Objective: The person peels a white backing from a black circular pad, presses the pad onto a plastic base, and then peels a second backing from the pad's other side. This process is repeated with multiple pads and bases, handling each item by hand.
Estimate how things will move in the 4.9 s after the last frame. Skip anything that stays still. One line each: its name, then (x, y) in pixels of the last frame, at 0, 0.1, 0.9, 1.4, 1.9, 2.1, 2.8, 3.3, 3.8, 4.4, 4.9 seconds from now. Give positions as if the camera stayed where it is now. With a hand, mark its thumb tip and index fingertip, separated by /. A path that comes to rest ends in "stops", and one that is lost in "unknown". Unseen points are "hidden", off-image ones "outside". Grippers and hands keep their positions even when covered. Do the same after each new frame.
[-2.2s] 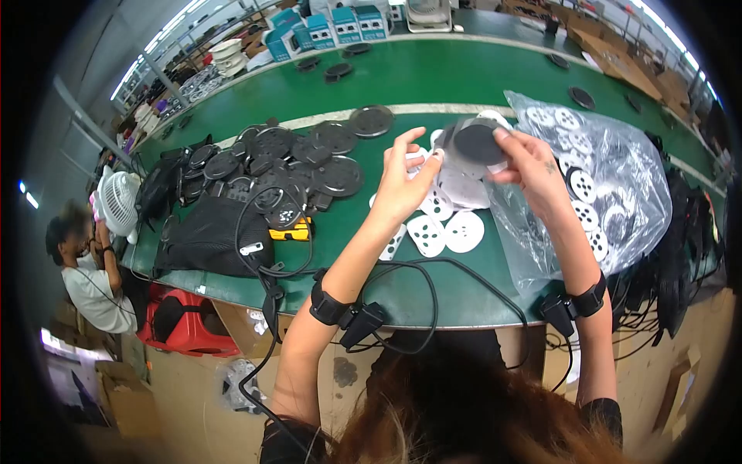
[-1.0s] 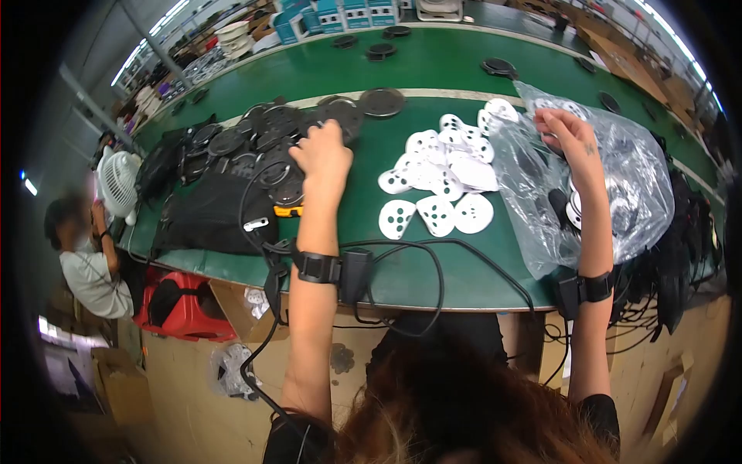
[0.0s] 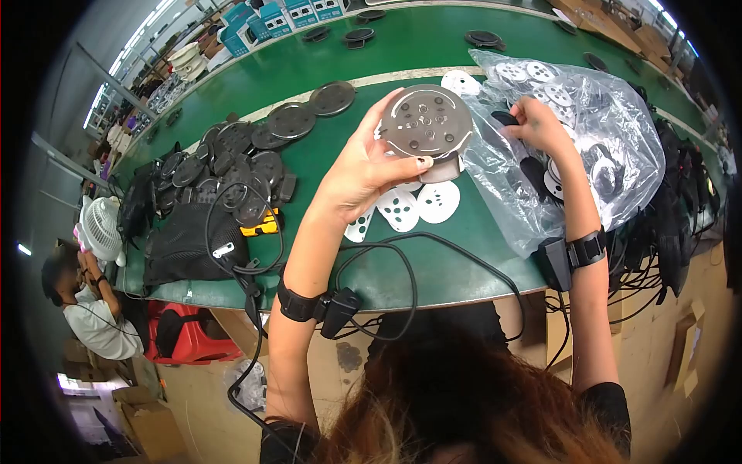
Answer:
smoky round plastic base: (425, 122) (422, 118) (419, 151) (418, 142) (419, 145) (422, 145) (419, 144) (420, 145) (422, 143) (423, 142) (405, 135)
black circular pad: (504, 118) (501, 105) (417, 123) (425, 126) (429, 131) (432, 133) (429, 128) (430, 128) (431, 126) (431, 127) (424, 112)
white paper backing with holes: hidden hidden (417, 123) (425, 126) (429, 130) (432, 132) (429, 127) (430, 127) (431, 125) (431, 126) (495, 64)
left hand: (428, 158)/(408, 96) (421, 151)/(393, 96) (402, 126)/(427, 135) (415, 132)/(430, 139) (423, 140)/(435, 142) (428, 146)/(436, 146) (428, 146)/(427, 141) (430, 146)/(428, 146) (432, 147)/(424, 152) (438, 153)/(421, 159) (401, 134)/(411, 151)
right hand: (506, 128)/(516, 114) (503, 116)/(513, 105) (451, 144)/(452, 133) (447, 152)/(445, 139) (453, 158)/(448, 143) (453, 160)/(449, 147) (448, 166)/(449, 152) (455, 160)/(451, 145) (454, 159)/(450, 145) (456, 150)/(451, 142) (514, 76)/(511, 74)

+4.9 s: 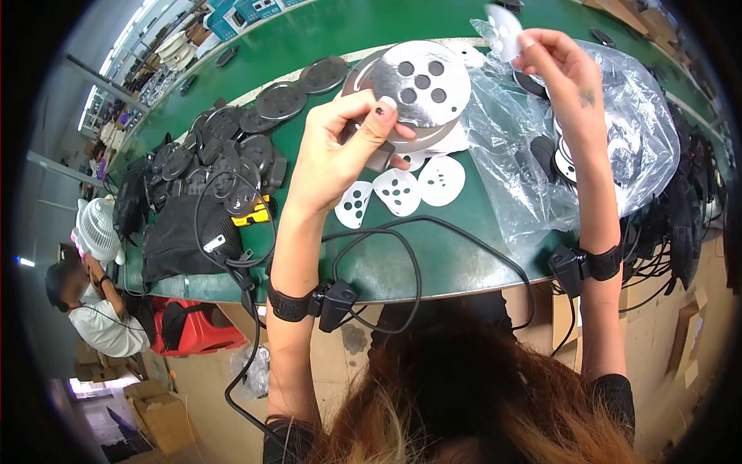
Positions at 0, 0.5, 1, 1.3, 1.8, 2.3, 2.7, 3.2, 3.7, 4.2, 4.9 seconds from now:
smoky round plastic base: (398, 110) (439, 104) (465, 128) (467, 140) (415, 126) (412, 136) (420, 155) (422, 158) (423, 154) (423, 163) (426, 162)
black circular pad: (422, 84) (430, 70) (442, 98) (458, 83) (483, 90) (463, 124) (452, 144) (448, 147) (453, 121) (444, 104) (450, 105)
left hand: (396, 110)/(408, 129) (401, 95)/(428, 84) (422, 122)/(458, 119) (413, 139)/(462, 146) (358, 84)/(371, 57) (353, 81)/(393, 72) (383, 105)/(405, 91) (388, 108)/(403, 94) (387, 106)/(404, 91) (434, 134)/(426, 108) (439, 132)/(426, 106)
right hand: (525, 45)/(521, 44) (441, 139)/(449, 33) (454, 138)/(471, 54) (477, 112)/(485, 71) (519, 94)/(499, 80) (488, 113)/(478, 115) (468, 129)/(470, 135) (457, 132)/(467, 138) (473, 107)/(466, 115) (466, 102)/(451, 95) (461, 102)/(466, 108)

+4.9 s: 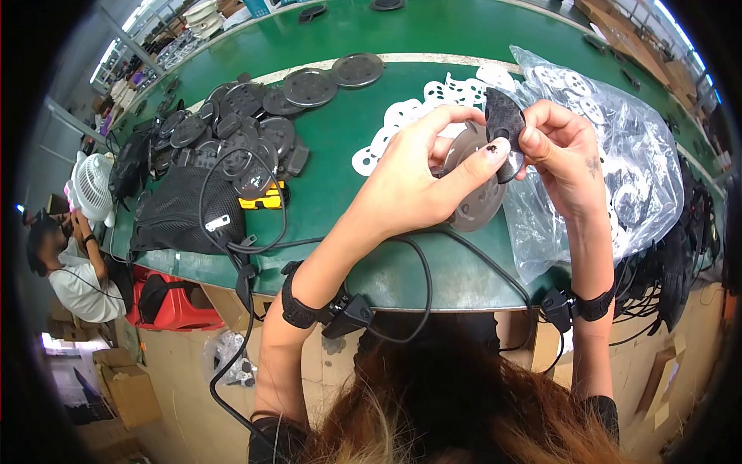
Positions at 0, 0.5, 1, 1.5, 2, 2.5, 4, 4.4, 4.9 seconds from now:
smoky round plastic base: (471, 180) (465, 163) (468, 173) (472, 178) (464, 147) (491, 125) (476, 118) (456, 114) (462, 112)
black circular pad: (506, 131) (516, 155) (505, 157) (499, 162) (478, 133) (494, 122) (490, 130) (487, 150) (505, 119)
left hand: (493, 155)/(477, 126) (425, 110)/(466, 112) (441, 117)/(473, 114) (446, 117)/(476, 122) (441, 118)/(459, 90) (437, 115)/(455, 70) (451, 123)/(451, 78) (426, 108)/(439, 84) (464, 133)/(449, 77)
right hand: (519, 131)/(518, 136) (531, 132)/(525, 145) (519, 135)/(520, 149) (511, 138)/(516, 150) (474, 164)/(496, 119) (535, 104)/(523, 75) (488, 156)/(511, 117) (507, 155)/(522, 144) (479, 161)/(525, 94)

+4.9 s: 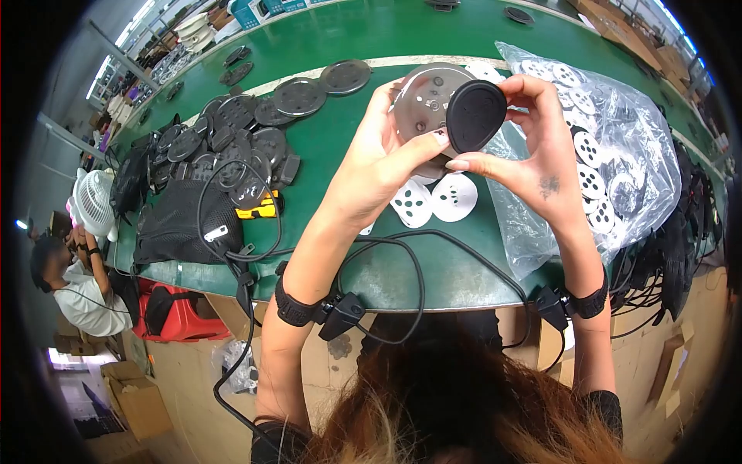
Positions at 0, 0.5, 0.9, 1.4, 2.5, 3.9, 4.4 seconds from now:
smoky round plastic base: (435, 113) (445, 128) (445, 153) (453, 162) (466, 137) outside outside
black circular pad: (475, 116) (492, 113) (489, 129) (485, 137) (467, 131) (501, 5) (501, 5)
smoky plastic base with black pad: (238, 74) (238, 74) (238, 74) (238, 74) (238, 74) (238, 74) (306, 42)
left hand: (441, 133)/(426, 78) (425, 120)/(452, 100) (438, 119)/(465, 124) (436, 119)/(466, 127) (430, 116)/(456, 99) (388, 110)/(389, 87) (392, 105)/(392, 88)
right hand: (459, 160)/(502, 88) (511, 112)/(507, 102) (511, 122)/(502, 116) (506, 129)/(500, 124) (464, 155)/(474, 108) (368, 58)/(374, 47) (379, 40)/(383, 29)

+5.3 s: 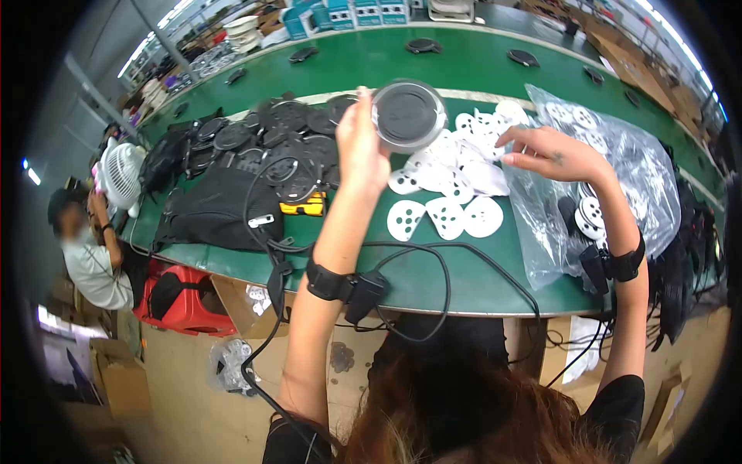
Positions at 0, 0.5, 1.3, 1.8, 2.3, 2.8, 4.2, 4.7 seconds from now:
smoky plastic base with black pad: (407, 115) (422, 118) (471, 173) (440, 178) (472, 182) (528, 200) (517, 199) (528, 202)
black circular pad: hidden hidden hidden hidden (572, 200) (569, 156) (507, 158) (508, 158)
left hand: (365, 90)/(383, 94) (358, 92)/(379, 94) (440, 118)/(434, 135) (444, 125)/(449, 132) (453, 128)/(451, 140) (497, 161)/(505, 163) (496, 184)/(502, 176) (500, 187)/(505, 176)
right hand: (510, 160)/(506, 147) (555, 139)/(557, 138) (566, 190)/(563, 179) (571, 234)/(561, 220) (574, 174)/(575, 178) (577, 132)/(569, 137) (523, 189)/(524, 177) (519, 194)/(524, 186)

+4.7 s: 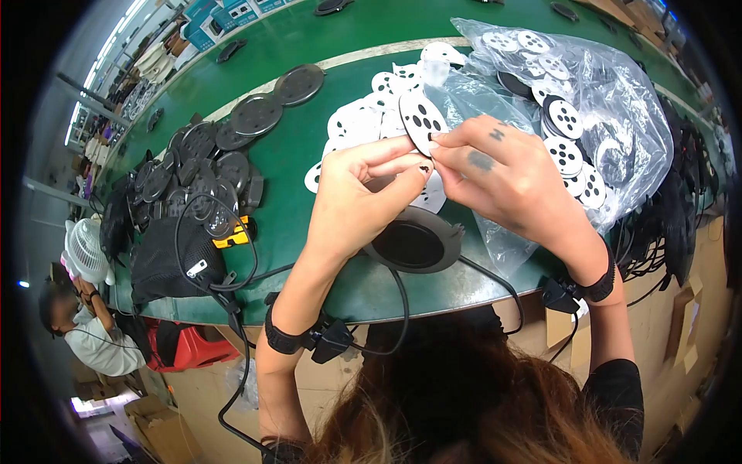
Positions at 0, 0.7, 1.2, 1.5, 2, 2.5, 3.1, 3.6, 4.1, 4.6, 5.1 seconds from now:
smoky plastic base with black pad: (413, 241) (407, 238) (393, 234) (399, 234) (401, 223) (400, 216) (408, 234) (400, 214) (403, 142) (403, 135) (405, 130)
black circular pad: (424, 123) (439, 129) (409, 95) (414, 111) (437, 104) (429, 114) (424, 110) (462, 92) (470, 92) (454, 105) (469, 89)
white paper backing with holes: (424, 122) (473, 84) hidden hidden hidden hidden hidden hidden hidden hidden hidden
left hand: (421, 168)/(428, 147) (409, 167)/(416, 154) (377, 139)/(401, 134) (385, 138)/(391, 144) (400, 130)/(401, 122) (404, 143)/(408, 148) (397, 139)/(419, 141) (372, 122)/(399, 150) (363, 122)/(375, 93) (354, 120)/(365, 86) (363, 127)/(371, 91)
right hand: (451, 168)/(454, 158) (500, 80)/(494, 77) (467, 104)/(464, 50) (454, 149)/(441, 127) (475, 105)/(475, 88) (440, 143)/(451, 73) (451, 134)/(454, 95) (488, 88)/(481, 79) (495, 83)/(474, 81) (484, 99)/(468, 88) (501, 85)/(482, 76)

